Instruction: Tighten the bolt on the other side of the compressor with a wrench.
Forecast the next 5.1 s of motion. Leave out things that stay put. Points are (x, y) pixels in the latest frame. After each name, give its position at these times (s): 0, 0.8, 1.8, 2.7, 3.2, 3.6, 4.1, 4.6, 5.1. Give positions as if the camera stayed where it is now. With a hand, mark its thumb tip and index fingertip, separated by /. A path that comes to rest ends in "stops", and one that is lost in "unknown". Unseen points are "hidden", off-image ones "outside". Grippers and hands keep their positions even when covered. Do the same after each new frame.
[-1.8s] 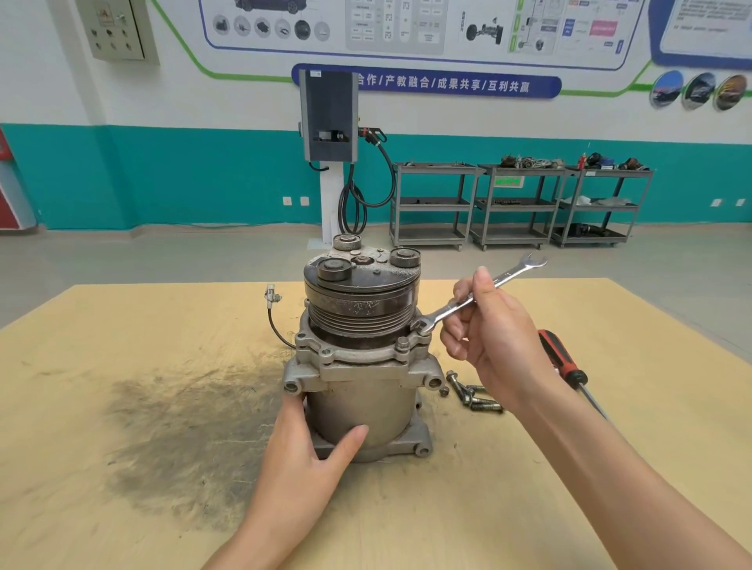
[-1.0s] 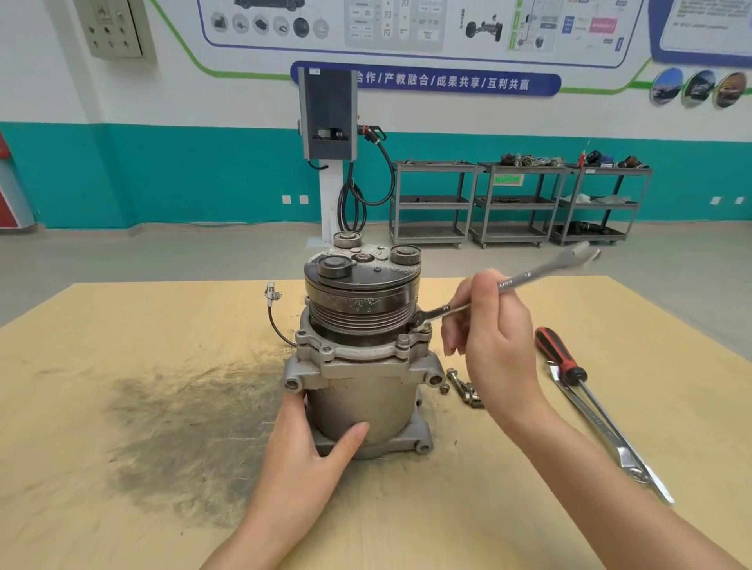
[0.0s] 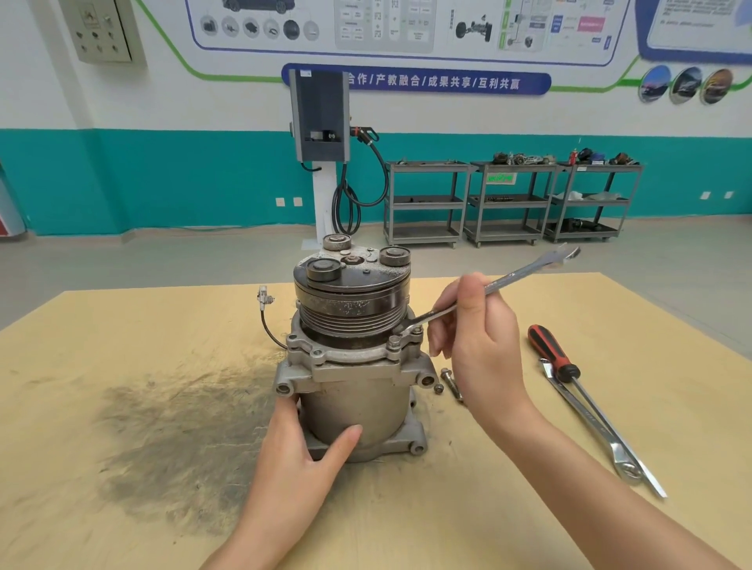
silver open-end wrench: (488, 289) (472, 291) (466, 291) (473, 290) (480, 297) (488, 331) (481, 291) (471, 295) (462, 296)
right hand: (470, 272)/(436, 310) (470, 267)/(443, 301) (466, 266)/(441, 299) (473, 265)/(444, 301) (483, 272)/(449, 309) (446, 296)/(432, 324) (464, 272)/(435, 311) (461, 267)/(438, 310) (449, 270)/(428, 313)

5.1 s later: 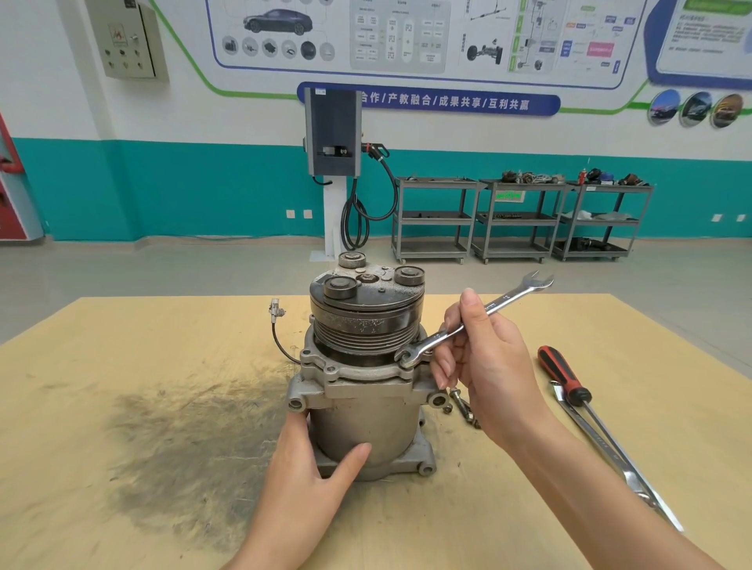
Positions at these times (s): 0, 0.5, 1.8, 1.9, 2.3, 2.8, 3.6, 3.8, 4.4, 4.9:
silver open-end wrench: (476, 317) (481, 317) (509, 330) (508, 326) (507, 327) (504, 330) (493, 350) (475, 411) (476, 318) (518, 355)
right hand: (464, 291)/(442, 332) (473, 290)/(448, 332) (467, 304)/(445, 344) (474, 304)/(447, 340) (475, 303)/(442, 340) (476, 307)/(443, 344) (438, 325)/(424, 359) (416, 353)/(409, 383) (473, 287)/(441, 331) (465, 318)/(448, 358)

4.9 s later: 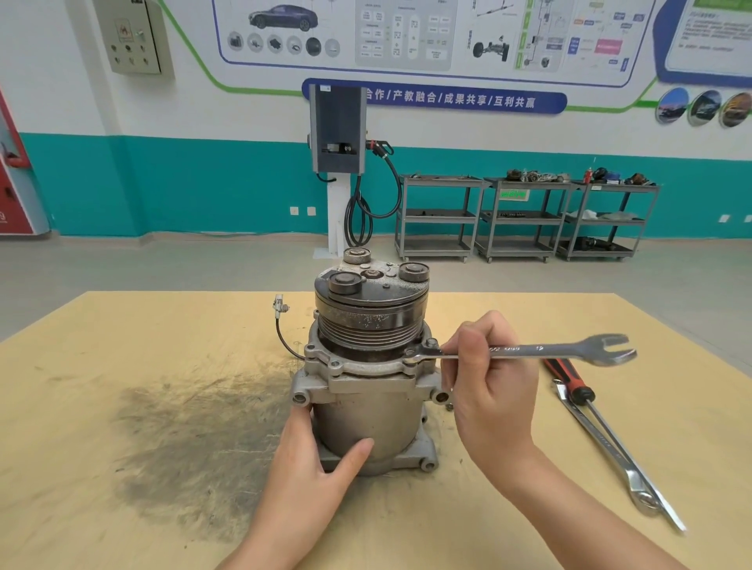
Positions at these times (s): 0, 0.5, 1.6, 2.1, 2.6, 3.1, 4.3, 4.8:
silver open-end wrench: (522, 351) (499, 310) (486, 309) (483, 314) (514, 339) (481, 312) (513, 405) (519, 429)
left hand: (371, 444)/(333, 394) (374, 444)/(333, 391) (372, 444)/(333, 392) (372, 443)/(335, 388) (373, 443)/(334, 391) (370, 439)/(334, 400) (372, 432)/(300, 370) unknown
right hand: (469, 314)/(452, 354) (485, 284)/(453, 331) (468, 279)/(448, 326) (465, 284)/(448, 327) (461, 302)/(441, 353) (464, 283)/(442, 325) (522, 387)/(521, 413) unknown

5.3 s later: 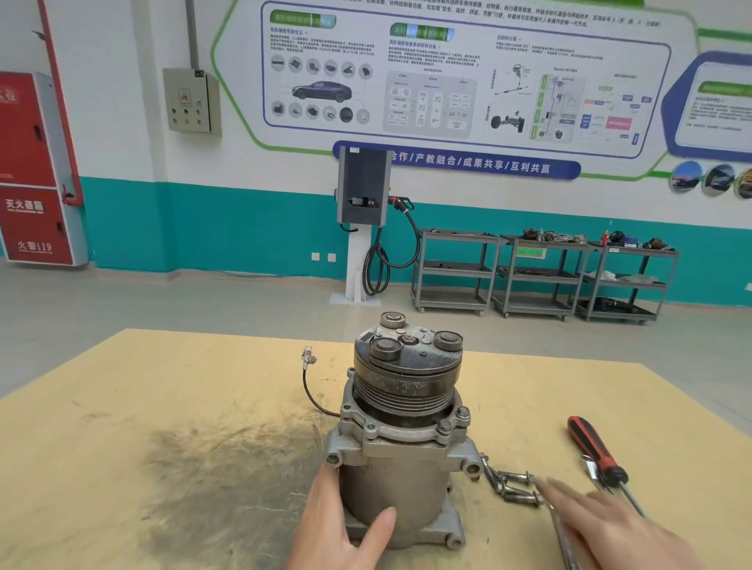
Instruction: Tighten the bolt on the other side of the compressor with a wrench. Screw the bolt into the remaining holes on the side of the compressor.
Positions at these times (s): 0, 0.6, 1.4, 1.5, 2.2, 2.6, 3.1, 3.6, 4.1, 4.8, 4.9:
metal compressor with pulley: (402, 435) (400, 433) (399, 430) (399, 431) (386, 429) (384, 430) (387, 427) stops

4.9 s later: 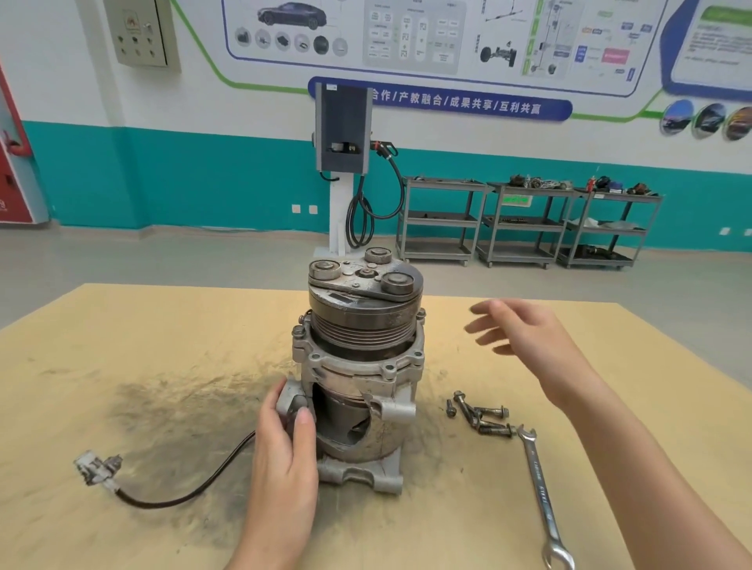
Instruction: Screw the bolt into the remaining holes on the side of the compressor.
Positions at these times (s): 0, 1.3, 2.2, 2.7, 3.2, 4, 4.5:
steel bolt: hidden (463, 359) (415, 350) (416, 347) (415, 352) hidden hidden
right hand: (492, 301)/(469, 312) (469, 359)/(465, 358) (409, 346)/(410, 341) (415, 339)/(411, 339) (410, 342)/(412, 344) (406, 338)/(416, 352) (402, 337)/(423, 353)

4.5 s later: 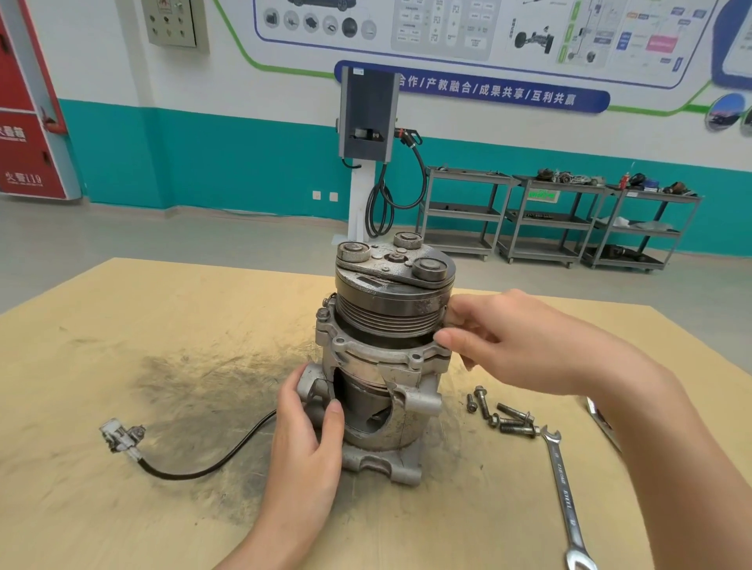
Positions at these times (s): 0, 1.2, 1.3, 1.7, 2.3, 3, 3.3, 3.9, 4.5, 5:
right hand: (429, 326)/(450, 344) (430, 343)/(471, 355) (429, 337)/(458, 355) (433, 332)/(439, 350) (432, 334)/(455, 350) (422, 339)/(456, 355) (418, 337)/(448, 354) (418, 336)/(442, 355) (416, 331)/(446, 353) (418, 327)/(448, 352)

